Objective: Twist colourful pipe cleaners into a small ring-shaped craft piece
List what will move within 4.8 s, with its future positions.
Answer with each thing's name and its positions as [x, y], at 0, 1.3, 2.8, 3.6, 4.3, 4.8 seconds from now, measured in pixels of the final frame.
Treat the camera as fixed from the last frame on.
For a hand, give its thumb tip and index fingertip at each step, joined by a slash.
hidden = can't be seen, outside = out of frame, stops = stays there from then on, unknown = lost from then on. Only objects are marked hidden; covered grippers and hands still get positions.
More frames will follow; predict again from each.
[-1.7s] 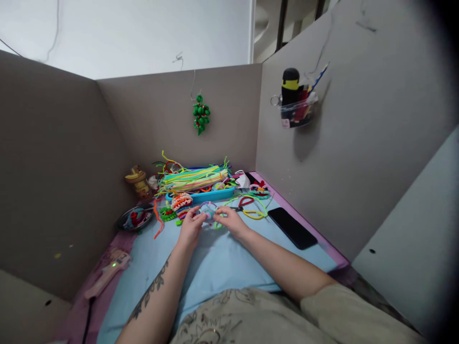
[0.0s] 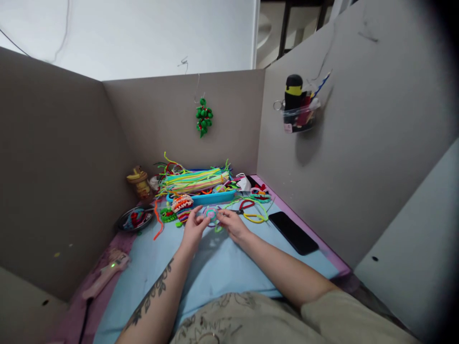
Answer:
pastel pipe cleaner ring craft piece: [211, 216] [212, 219] [203, 212] [200, 207] stops
mint green pipe cleaner: hidden hidden hidden hidden [208, 164] [222, 170]
left hand: [212, 217]/[204, 207] [207, 214]/[208, 211] [197, 214]/[196, 213] [201, 215]/[198, 209] [197, 215]/[195, 214] [204, 214]/[200, 211]
right hand: [218, 214]/[217, 216] [215, 219]/[218, 223] [212, 170]/[210, 173] [206, 185]/[204, 185] [216, 162]/[214, 163] [224, 179]/[217, 176]

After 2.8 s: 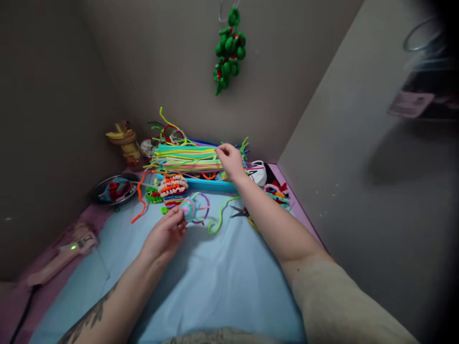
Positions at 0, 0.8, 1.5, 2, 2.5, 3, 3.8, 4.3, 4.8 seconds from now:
pastel pipe cleaner ring craft piece: [194, 209] [191, 202] [191, 204] [192, 203] [194, 205] [204, 214] [212, 222] [214, 227] [213, 229]
mint green pipe cleaner: hidden hidden [217, 138] [234, 158] [196, 233] [221, 223] [223, 233] [218, 234] [216, 235]
left hand: [185, 211]/[185, 207] [190, 215]/[188, 204] [186, 210]/[184, 206] [193, 214]/[191, 204] [193, 213]/[191, 210] [193, 215]/[194, 209] [205, 221]/[204, 215] [211, 230]/[214, 224] [212, 231]/[214, 229]
right hand: [219, 150]/[217, 153] [208, 166]/[206, 166] [229, 139]/[226, 138] [234, 173]/[225, 166] [202, 234]/[197, 227] [213, 202]/[206, 205] [221, 219]/[220, 223] [218, 222]/[217, 226] [216, 224]/[214, 228]

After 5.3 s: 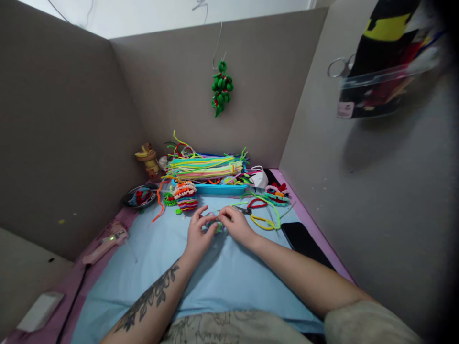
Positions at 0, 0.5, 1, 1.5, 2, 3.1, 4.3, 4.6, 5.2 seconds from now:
pastel pipe cleaner ring craft piece: [214, 223] [217, 222] [214, 222] [212, 222] [210, 223] [212, 225] [210, 217] [216, 211] [211, 215]
mint green pipe cleaner: [219, 228] [219, 229] [220, 227] [219, 233] [259, 235] [253, 241] [249, 249] stops
left hand: [218, 224]/[217, 218] [213, 224]/[216, 221] [213, 222]/[211, 212] [214, 223]/[209, 208] [211, 220]/[206, 209] [205, 216]/[201, 208] [202, 214]/[203, 210] [205, 216]/[206, 208] [212, 221]/[208, 207]

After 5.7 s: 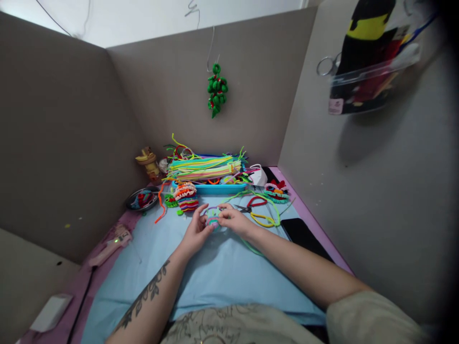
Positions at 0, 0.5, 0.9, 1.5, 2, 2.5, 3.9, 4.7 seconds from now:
mint green pipe cleaner: [249, 246] [249, 247] [248, 247] [248, 245] [259, 233] [261, 227] stops
left hand: [216, 225]/[209, 206] [210, 218]/[203, 206] [211, 219]/[203, 210] [202, 215]/[196, 208] [198, 213]/[195, 208] [204, 216]/[201, 209] [210, 219]/[205, 210] [208, 218]/[203, 211]
right hand: [215, 220]/[219, 224] [214, 219]/[219, 224] [214, 222]/[219, 226] [227, 224]/[219, 211] [220, 226]/[223, 227] [222, 212]/[217, 212] [220, 221]/[218, 225] [215, 225]/[216, 223]

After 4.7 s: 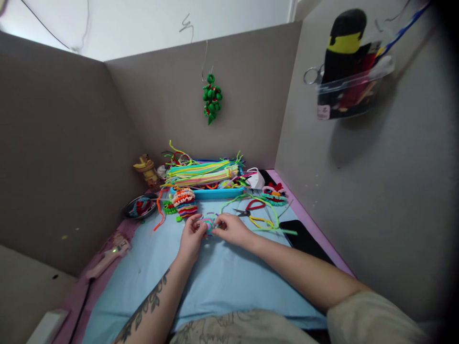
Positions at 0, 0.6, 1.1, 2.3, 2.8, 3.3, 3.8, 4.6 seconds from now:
mint green pipe cleaner: [263, 229] [260, 226] [260, 224] [261, 231] [262, 229] [270, 238] [260, 227] [261, 224]
right hand: [215, 231]/[216, 229] [219, 231]/[218, 224] [219, 222]/[219, 218] [219, 222]/[214, 224] [221, 223]/[219, 226] [222, 218]/[223, 221] [218, 225]/[216, 226] [218, 221]/[222, 222]

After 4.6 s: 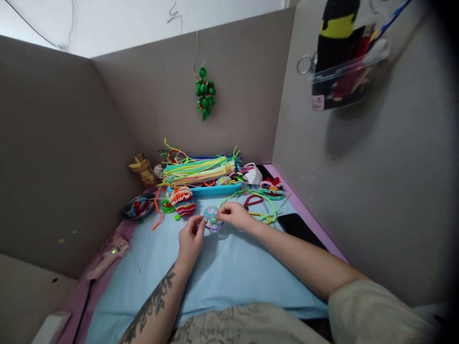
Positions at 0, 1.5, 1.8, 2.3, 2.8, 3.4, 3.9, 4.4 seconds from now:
pastel pipe cleaner ring craft piece: [212, 218] [211, 219] [210, 220] [210, 220] [207, 220] [196, 216] stops
mint green pipe cleaner: [258, 219] [258, 223] [258, 223] [259, 223] [249, 200] [232, 196] [231, 197] [227, 196]
left hand: [206, 223]/[204, 218] [209, 223]/[207, 212] [209, 223]/[205, 213] [210, 223]/[208, 212] [208, 222]/[206, 216] [193, 214]/[190, 210] stops
right hand: [216, 218]/[220, 219] [217, 220]/[215, 225] [217, 219]/[214, 223] [217, 219]/[215, 223] [218, 216]/[216, 217] [237, 193]/[234, 193] [237, 196]/[234, 192] [232, 193]/[228, 195]

